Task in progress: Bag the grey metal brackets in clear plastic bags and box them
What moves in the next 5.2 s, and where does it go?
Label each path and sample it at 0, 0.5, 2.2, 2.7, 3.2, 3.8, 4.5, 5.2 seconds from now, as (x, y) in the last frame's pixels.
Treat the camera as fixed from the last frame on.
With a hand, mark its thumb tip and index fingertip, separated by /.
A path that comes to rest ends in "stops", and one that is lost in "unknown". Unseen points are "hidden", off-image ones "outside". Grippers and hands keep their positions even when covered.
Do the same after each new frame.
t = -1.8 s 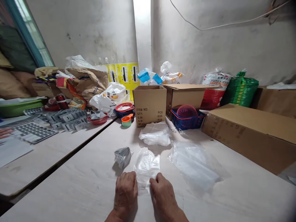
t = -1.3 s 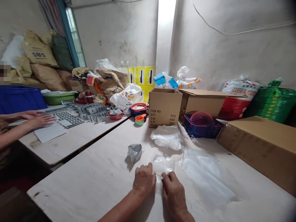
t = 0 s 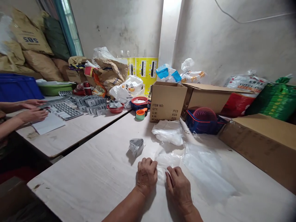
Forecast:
grey metal bracket: hidden hidden (77, 129) (86, 125) (95, 132) (157, 190) (154, 192) (150, 186)
small clear plastic bag: (165, 165) (166, 162) hidden hidden hidden (158, 161) (157, 164) (157, 168)
left hand: (153, 168)/(157, 167) (155, 166)/(156, 165) (108, 138)/(102, 133) (92, 130)/(82, 124) (93, 137)/(91, 133) (154, 177)/(156, 187) (154, 179)/(153, 187) (149, 175)/(148, 171)

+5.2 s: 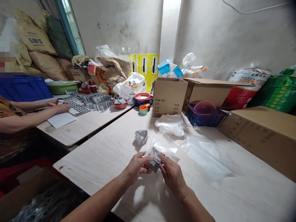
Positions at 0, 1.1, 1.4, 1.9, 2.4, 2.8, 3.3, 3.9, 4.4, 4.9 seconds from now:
grey metal bracket: (154, 160) (162, 162) (162, 166) (160, 164) (160, 164) (161, 163) (159, 157) (164, 165) (163, 165) (167, 165)
small clear plastic bag: (160, 152) (160, 155) (161, 156) (155, 155) (154, 154) (156, 151) (157, 151) (160, 157) (162, 158) (164, 159)
left hand: (153, 156)/(152, 155) (154, 157)/(153, 160) (158, 165)/(158, 159) (157, 160)/(154, 163) (159, 162)/(159, 161) (157, 160)/(156, 160) (156, 157)/(154, 157) (159, 167)/(160, 163) (154, 163)/(158, 162) (155, 161)/(159, 159)
right hand: (163, 166)/(159, 154) (167, 160)/(165, 162) (166, 163)/(164, 167) (167, 171)/(169, 167) (171, 174)/(169, 170) (171, 171)/(169, 170) (168, 164)/(170, 169) (173, 160)/(174, 164) (172, 165)/(171, 168) (173, 157)/(174, 160)

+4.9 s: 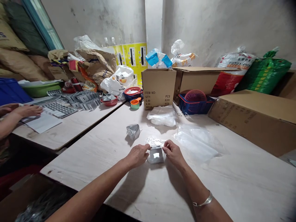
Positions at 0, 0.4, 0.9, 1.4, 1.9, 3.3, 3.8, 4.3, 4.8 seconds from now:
grey metal bracket: (156, 155) (156, 154) (156, 150) (153, 152) (154, 151) (151, 147) (148, 148) (140, 133) (138, 136)
small clear plastic bag: (156, 150) (156, 150) (156, 147) (154, 149) (153, 149) (150, 144) (148, 146) (140, 133) (138, 136)
left hand: (147, 154)/(151, 151) (149, 148)/(148, 152) (147, 142)/(147, 147) (147, 144)/(147, 147) (145, 146)/(146, 150) (149, 155)/(153, 155) (145, 153)/(147, 151) (126, 127)/(127, 125) (129, 131)/(130, 131)
right hand: (164, 147)/(165, 149) (164, 152)/(163, 153) (164, 146)/(163, 148) (163, 146)/(162, 149) (162, 145)/(162, 148) (154, 150)/(151, 142) (153, 148)/(150, 149) (142, 132)/(142, 133) (137, 143)/(135, 136)

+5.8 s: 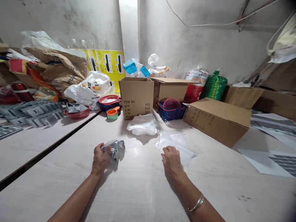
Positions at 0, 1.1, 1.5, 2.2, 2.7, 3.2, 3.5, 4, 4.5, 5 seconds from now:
larger clear plastic bag: (175, 148) (166, 158) (146, 174) (142, 171) (146, 167) (145, 167) (145, 167) (147, 166) (144, 162) (146, 161)
left hand: (110, 147)/(104, 144) (147, 159)/(147, 163) (135, 156)/(135, 160) (132, 156)/(132, 158) (143, 163)/(141, 165) (141, 159)/(138, 163) (142, 160)/(140, 164) (147, 168)/(142, 155) (136, 164)/(139, 164) (139, 167)/(143, 160)
right hand: (163, 154)/(162, 152) (151, 167)/(148, 164) (163, 155)/(161, 154) (153, 174)/(149, 163) (157, 162)/(155, 164) (148, 176)/(151, 162) (153, 164)/(152, 164) (155, 162)/(153, 162) (155, 165)/(149, 169) (156, 162)/(151, 156)

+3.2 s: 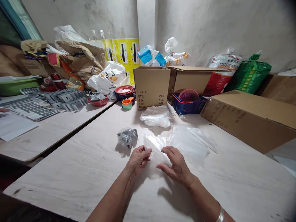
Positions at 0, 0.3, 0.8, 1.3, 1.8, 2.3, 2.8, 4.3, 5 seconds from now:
larger clear plastic bag: (156, 157) (156, 157) (158, 156) (155, 152) (156, 151) (158, 150) (157, 148) stops
left hand: (152, 149)/(149, 152) (153, 150)/(150, 153) (158, 158)/(153, 144) (147, 152)/(150, 153) (149, 155)/(153, 149) (153, 156)/(156, 156) (149, 153)/(151, 150) (152, 157)/(154, 159) (161, 167)/(159, 171)
right hand: (159, 166)/(162, 153) (164, 155)/(163, 155) (166, 154)/(164, 153) (166, 157)/(160, 159) (167, 154)/(162, 147) (167, 153)/(162, 151) (166, 155)/(161, 154) (165, 158)/(165, 159) (167, 158)/(165, 158)

